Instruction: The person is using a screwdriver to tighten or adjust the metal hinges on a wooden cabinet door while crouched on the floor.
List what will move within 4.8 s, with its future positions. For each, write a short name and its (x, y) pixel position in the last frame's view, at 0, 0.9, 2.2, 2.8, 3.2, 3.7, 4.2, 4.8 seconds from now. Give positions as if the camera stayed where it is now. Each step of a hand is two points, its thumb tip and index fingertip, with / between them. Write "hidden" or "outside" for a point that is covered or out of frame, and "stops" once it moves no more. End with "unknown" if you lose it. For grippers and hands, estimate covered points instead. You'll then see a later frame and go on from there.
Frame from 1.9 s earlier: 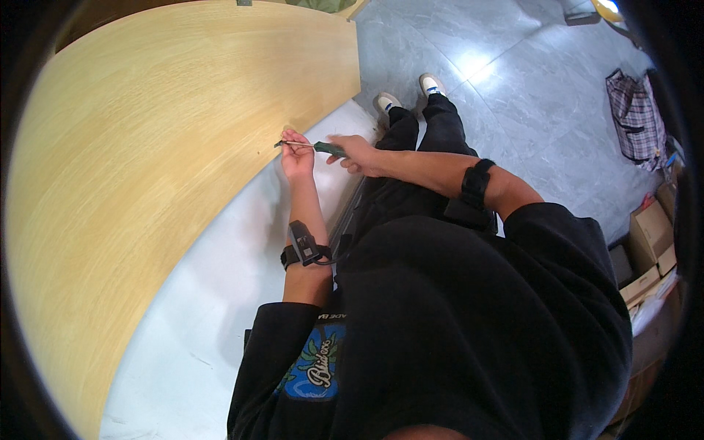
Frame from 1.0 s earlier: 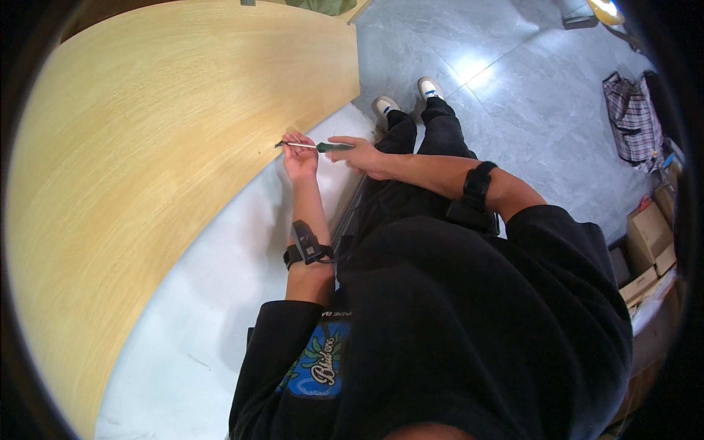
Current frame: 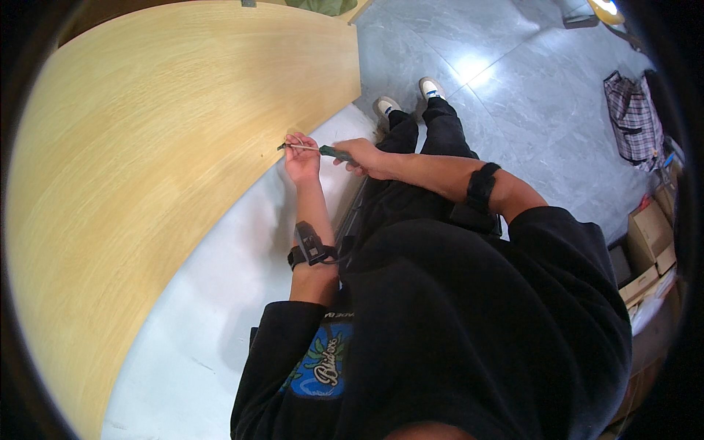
green-handled screwdriver: (324, 150) (332, 150) (344, 144) (331, 146) stops
left hand: (285, 144)/(286, 138) (289, 142)/(291, 142) (294, 146)/(303, 139) (294, 141)/(299, 135) (292, 143)/(297, 136) (293, 141)/(301, 136) stops
right hand: (337, 148)/(333, 155) (347, 163)/(342, 151) (362, 140)/(362, 149) (344, 141)/(344, 151) (342, 141)/(344, 153) (342, 133)/(338, 131) (347, 145)/(341, 144) (346, 139)/(342, 148)

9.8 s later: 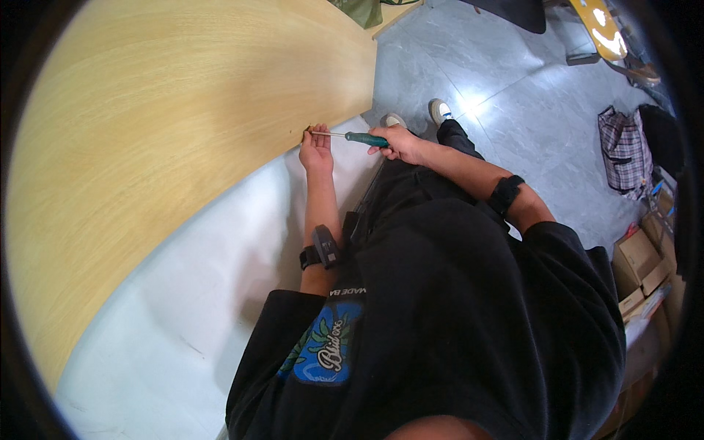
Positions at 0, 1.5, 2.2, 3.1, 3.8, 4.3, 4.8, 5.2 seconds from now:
green-handled screwdriver: (350, 136) (351, 128) (350, 130) (386, 130) (577, 78) (591, 4) hidden outside
small metal latch plate: (307, 130) (308, 128) (309, 129) (337, 108) (557, 79) outside hidden outside
left hand: (304, 130)/(312, 126) (306, 133)/(315, 130) (306, 127)/(313, 125) (331, 108)/(340, 103) (541, 64)/(539, 80) outside unknown
right hand: (372, 132)/(368, 140) (366, 129)/(361, 125) (368, 134)/(364, 128) (405, 147)/(404, 137) (563, 85)/(551, 74) (587, 5)/(583, 0) unknown

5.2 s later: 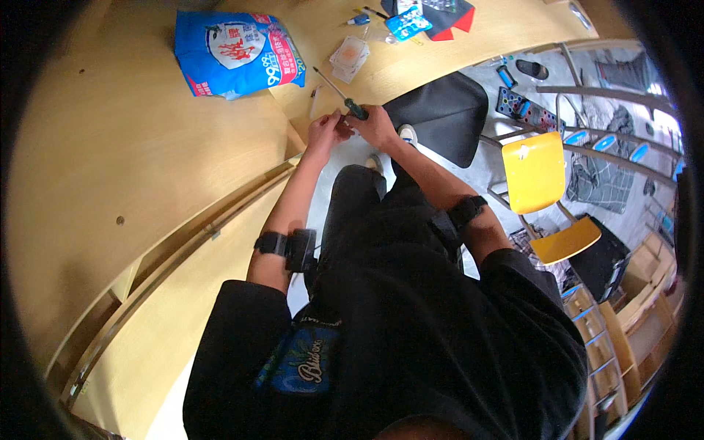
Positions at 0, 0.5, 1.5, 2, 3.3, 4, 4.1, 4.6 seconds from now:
green-handled screwdriver: (349, 102) (357, 85) (394, 118) (402, 156) (295, 258) (318, 230) (323, 220) (320, 175)
small metal latch plate: (343, 124) (346, 111) (351, 87) (351, 87) (351, 87) hidden hidden hidden
left hand: (343, 112)/(347, 119) (340, 101)/(345, 99) (353, 138)/(356, 146) (330, 228)/(330, 211) (259, 262)/(267, 262) (297, 223)/(305, 221) (300, 213)/(307, 209) (306, 171)/(307, 167)
right hand: (354, 120)/(358, 117) (359, 98)/(363, 96) (389, 128)/(393, 133) (393, 169)/(403, 176) (304, 264)/(301, 250) (323, 236)/(325, 239) (326, 223)/(328, 224) (326, 175)/(326, 178)

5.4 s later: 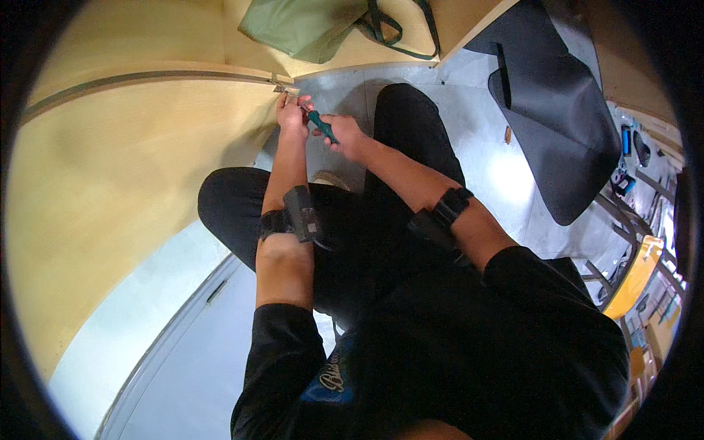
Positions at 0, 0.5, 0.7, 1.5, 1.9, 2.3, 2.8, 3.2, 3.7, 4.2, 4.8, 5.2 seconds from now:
green-handled screwdriver: (313, 115) (309, 117) (309, 117) (315, 114) (316, 114) (327, 113) (325, 111) (321, 111) (317, 113) stops
left hand: (294, 92)/(288, 89) (292, 94)/(288, 91) (293, 95)/(287, 91) (295, 93)/(295, 91) (304, 96)/(312, 97) (319, 100)/(322, 105) (321, 101)/(323, 105) (317, 99)/(324, 107) (310, 103)/(310, 104) (312, 100)/(314, 101) (311, 100)/(312, 102) (307, 99)/(306, 100)
right hand: (322, 113)/(315, 120) (319, 118)/(313, 124) (320, 119)/(314, 125) (320, 120)/(315, 122) (320, 114)/(324, 108) (330, 123)/(339, 117) (337, 114)/(338, 123) (331, 118)/(330, 122) (323, 123)/(322, 130) (329, 119)/(326, 124) (327, 118)/(324, 127) (323, 115)/(322, 124)

